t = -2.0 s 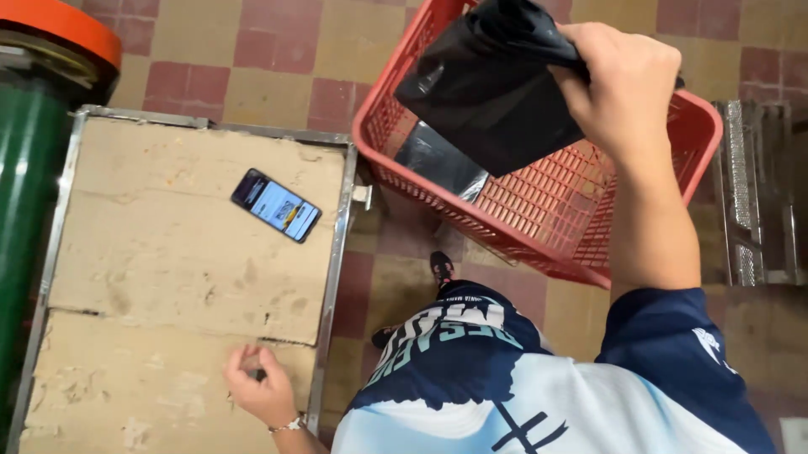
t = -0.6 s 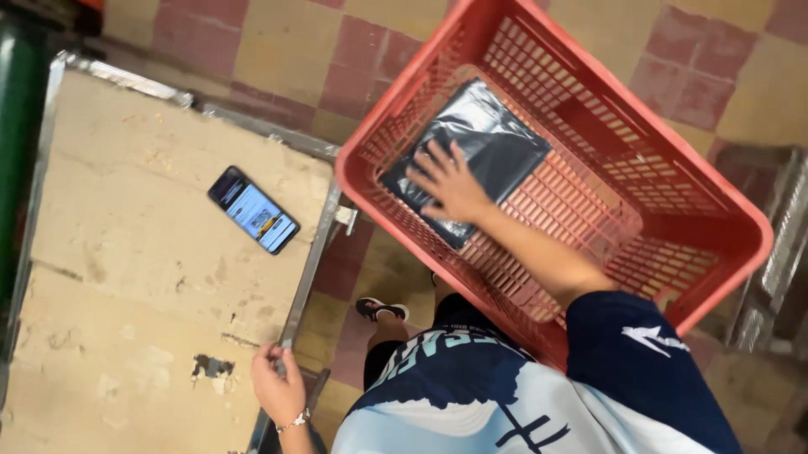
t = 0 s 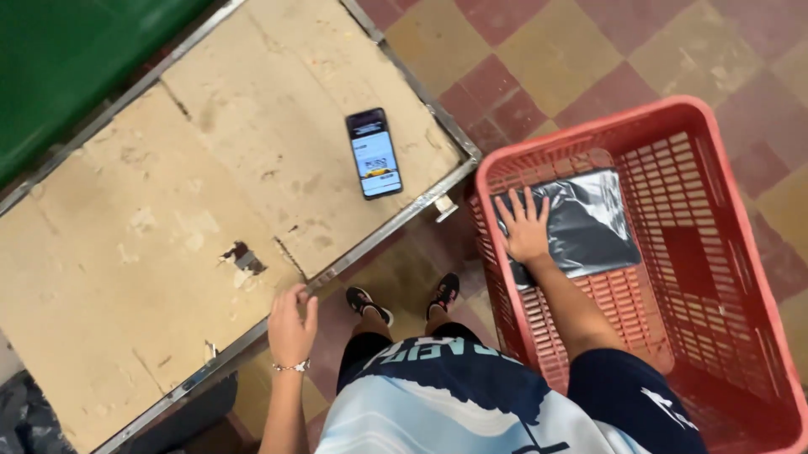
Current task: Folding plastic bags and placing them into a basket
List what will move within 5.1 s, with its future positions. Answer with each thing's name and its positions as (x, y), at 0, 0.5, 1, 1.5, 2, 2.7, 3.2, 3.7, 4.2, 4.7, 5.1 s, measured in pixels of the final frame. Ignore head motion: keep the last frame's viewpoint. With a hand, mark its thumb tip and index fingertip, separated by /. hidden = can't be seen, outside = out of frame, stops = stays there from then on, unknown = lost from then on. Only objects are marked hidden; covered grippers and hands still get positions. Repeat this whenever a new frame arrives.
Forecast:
folded black plastic bag: (574, 227) (536, 234) (536, 234) (536, 234) hidden hidden hidden hidden hidden hidden hidden
left hand: (314, 299)/(305, 288) (288, 306)/(279, 296) (207, 329)/(203, 317) (147, 371)/(145, 354) (121, 309)/(112, 299) (111, 305)/(117, 306) (118, 312)/(116, 312) (121, 307)/(120, 308) (126, 306)/(123, 309) stops
right hand: (493, 228)/(494, 198) (572, 174)/(581, 165) (267, 214)/(269, 218) (211, 217)/(212, 195) (216, 212)/(212, 192) (217, 207)/(213, 187) (217, 207)/(211, 189) (233, 204)/(218, 188) stops

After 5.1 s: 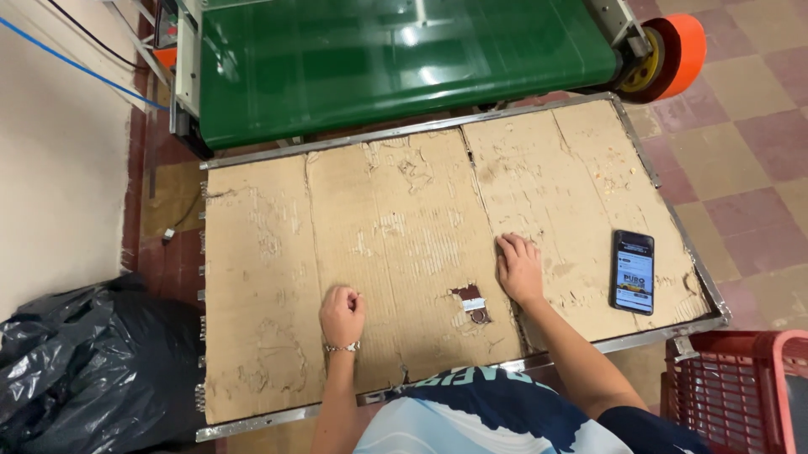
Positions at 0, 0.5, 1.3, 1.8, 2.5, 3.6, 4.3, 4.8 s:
left hand: (359, 297)/(354, 300) (359, 296)/(354, 299) (356, 298)/(352, 300) (355, 296)/(353, 302) (374, 297)/(346, 278) (382, 297)/(348, 275) stops
right hand: (499, 257)/(496, 239) (500, 257)/(497, 239) (498, 257)/(496, 239) (500, 254)/(499, 238) (483, 261)/(489, 235) (475, 274)/(486, 248) stops

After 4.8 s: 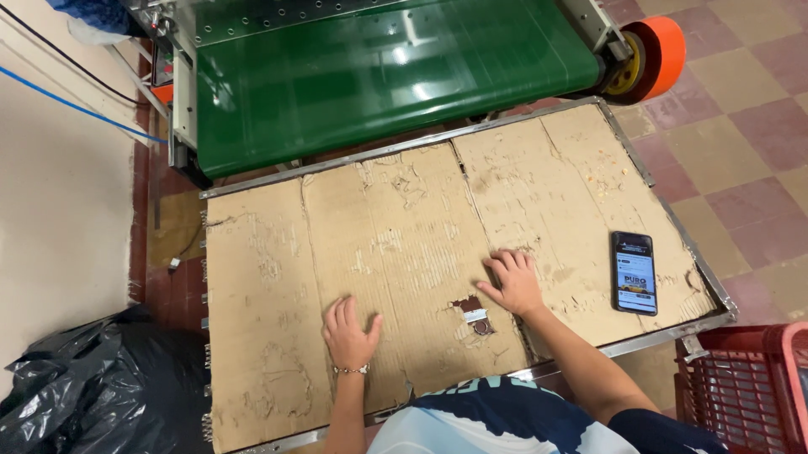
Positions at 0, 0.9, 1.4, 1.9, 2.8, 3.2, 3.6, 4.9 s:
black plastic bag: hidden hidden hidden hidden hidden (330, 12) (330, 12) (416, 262)
left hand: (380, 315)/(354, 297) (377, 316)/(356, 301) (375, 316)/(360, 304) (373, 316)/(360, 305) (370, 301)/(364, 299) (368, 223)/(365, 223) (354, 173)/(370, 176) (281, 385)/(286, 383)
right hand: (476, 285)/(484, 260) (475, 283)/(483, 262) (476, 284)/(485, 262) (475, 284)/(485, 263) (477, 284)/(486, 263) (476, 285)/(484, 264) (479, 278)/(482, 260) (566, 293)/(568, 287)

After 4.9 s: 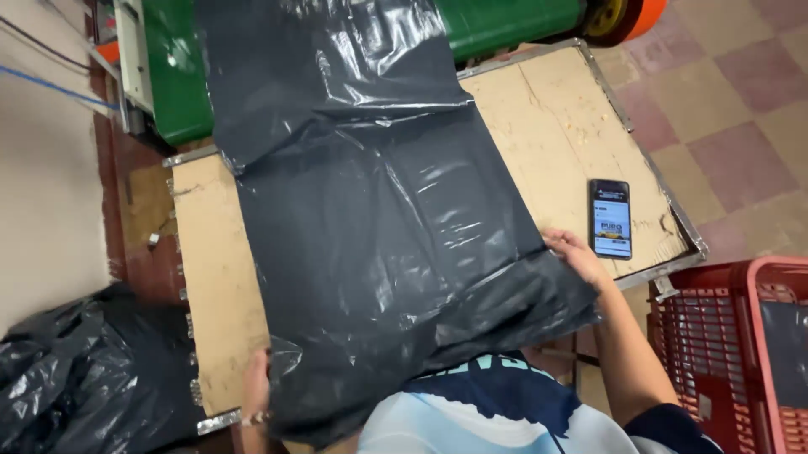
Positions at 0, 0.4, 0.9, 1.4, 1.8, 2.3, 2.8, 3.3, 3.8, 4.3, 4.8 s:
black plastic bag: (385, 214) (384, 234) (403, 242) (403, 252) (423, 255) (439, 290) (417, 314) (363, 177) (359, 183) (362, 203) (360, 214)
left hand: (264, 346)/(270, 344) (294, 329)/(293, 339) (295, 330)/(279, 334) (299, 333)/(291, 340) (318, 348)/(310, 358) (285, 399)/(289, 396) (202, 388)/(188, 365) (292, 295)/(262, 303) (281, 293)/(279, 304) (275, 340)/(273, 342) (412, 315)/(404, 286)
right hand: (541, 240)/(543, 234) (501, 243)/(516, 235) (514, 257)/(533, 245) (522, 254)/(525, 251) (552, 262)/(554, 261) (584, 278)/(585, 281) (645, 311)/(645, 313) (499, 224)/(508, 220) (497, 216)/(501, 220) (523, 246)/(536, 253) (415, 324)/(404, 294)

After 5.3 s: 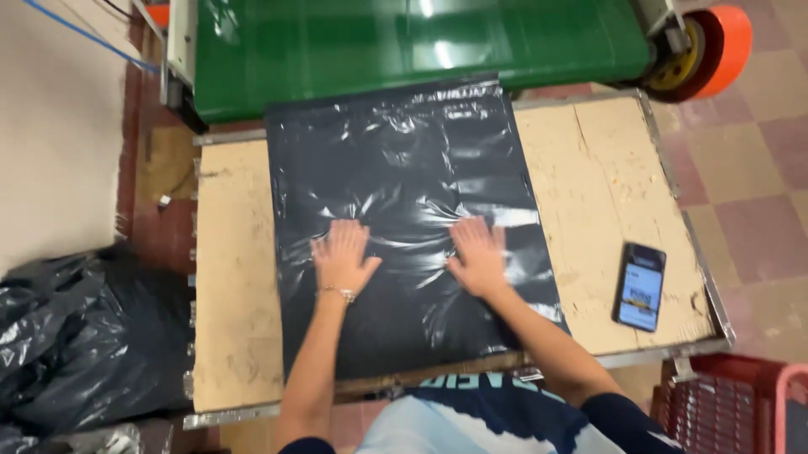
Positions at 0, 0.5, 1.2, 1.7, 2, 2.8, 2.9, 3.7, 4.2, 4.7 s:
black plastic bag: (407, 230) (404, 225) (405, 218) (418, 236) (413, 260) (413, 262) (417, 266) (418, 274) (419, 278) (423, 281)
left hand: (379, 260)/(365, 227) (346, 199)/(327, 172) (368, 185)/(365, 168) (338, 196)/(330, 168) (295, 220)/(290, 198) (321, 203)/(312, 178) (306, 203)/(305, 179) (300, 307)/(297, 319) (317, 344)/(316, 357) (417, 323)/(405, 289)
right hand: (447, 259)/(451, 224) (460, 172)/(477, 144) (479, 112)/(492, 97) (510, 156)/(515, 141) (524, 180)/(516, 179) (482, 175)/(485, 148) (498, 171)/(494, 155) (558, 277)/(560, 273) (546, 303)/(549, 303) (433, 329)/(439, 279)

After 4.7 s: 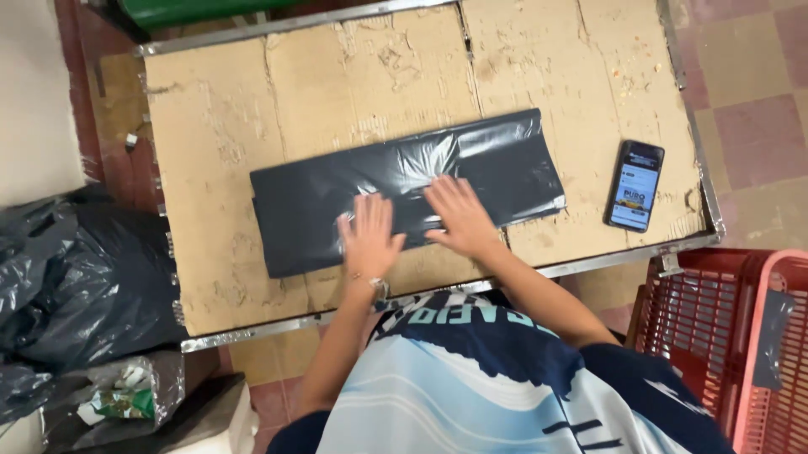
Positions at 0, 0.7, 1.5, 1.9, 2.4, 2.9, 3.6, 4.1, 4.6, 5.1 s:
black plastic bag: (407, 192) (405, 192) (426, 215) (463, 199) (459, 203) (473, 179) (471, 171) (472, 179) (554, 258) outside
left hand: (403, 236)/(389, 202) (358, 189)/(332, 152) (416, 254)/(405, 249) (398, 195)/(397, 188) (387, 187)/(394, 185) (397, 185)/(387, 196) (426, 202)/(411, 170) (434, 162)/(415, 140) (543, 245)/(538, 242) (761, 309)/(741, 306)
right hand: (420, 239)/(423, 189) (444, 161)/(457, 119) (412, 287)/(394, 276) (482, 229)/(466, 230) (470, 265)/(462, 250) (470, 249)/(487, 233) (434, 250)/(444, 210) (441, 257)/(454, 210) (614, 263)/(618, 218) outside

